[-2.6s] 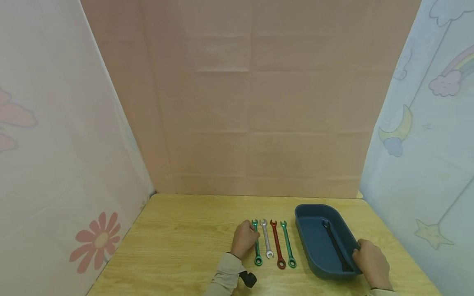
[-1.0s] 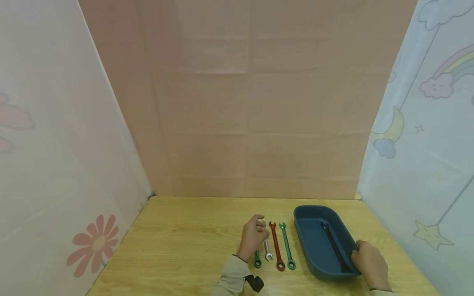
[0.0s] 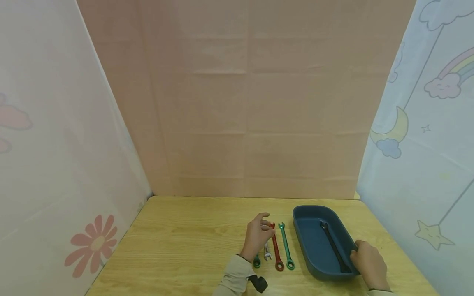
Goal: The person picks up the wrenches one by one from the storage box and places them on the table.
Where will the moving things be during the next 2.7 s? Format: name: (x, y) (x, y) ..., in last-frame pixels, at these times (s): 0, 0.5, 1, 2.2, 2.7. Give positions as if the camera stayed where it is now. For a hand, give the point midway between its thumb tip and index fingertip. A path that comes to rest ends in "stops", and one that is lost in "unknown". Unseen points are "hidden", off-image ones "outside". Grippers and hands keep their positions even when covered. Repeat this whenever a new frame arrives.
left hand: (277, 224) (281, 224) (286, 223) (298, 226) unknown

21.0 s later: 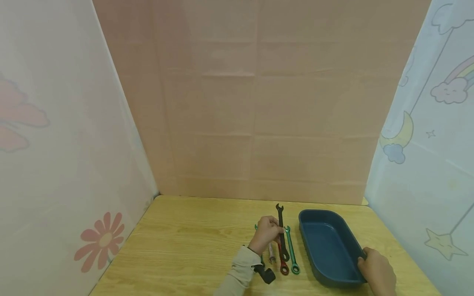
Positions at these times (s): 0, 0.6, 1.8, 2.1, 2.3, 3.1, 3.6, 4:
black ratchet wrench: (282, 233) (278, 234) (267, 237) (263, 237) (261, 238) (253, 243) (251, 246) (251, 248)
left hand: (288, 232) (285, 232) (273, 235) (269, 236) (265, 238) (258, 243) (255, 247) (254, 249)

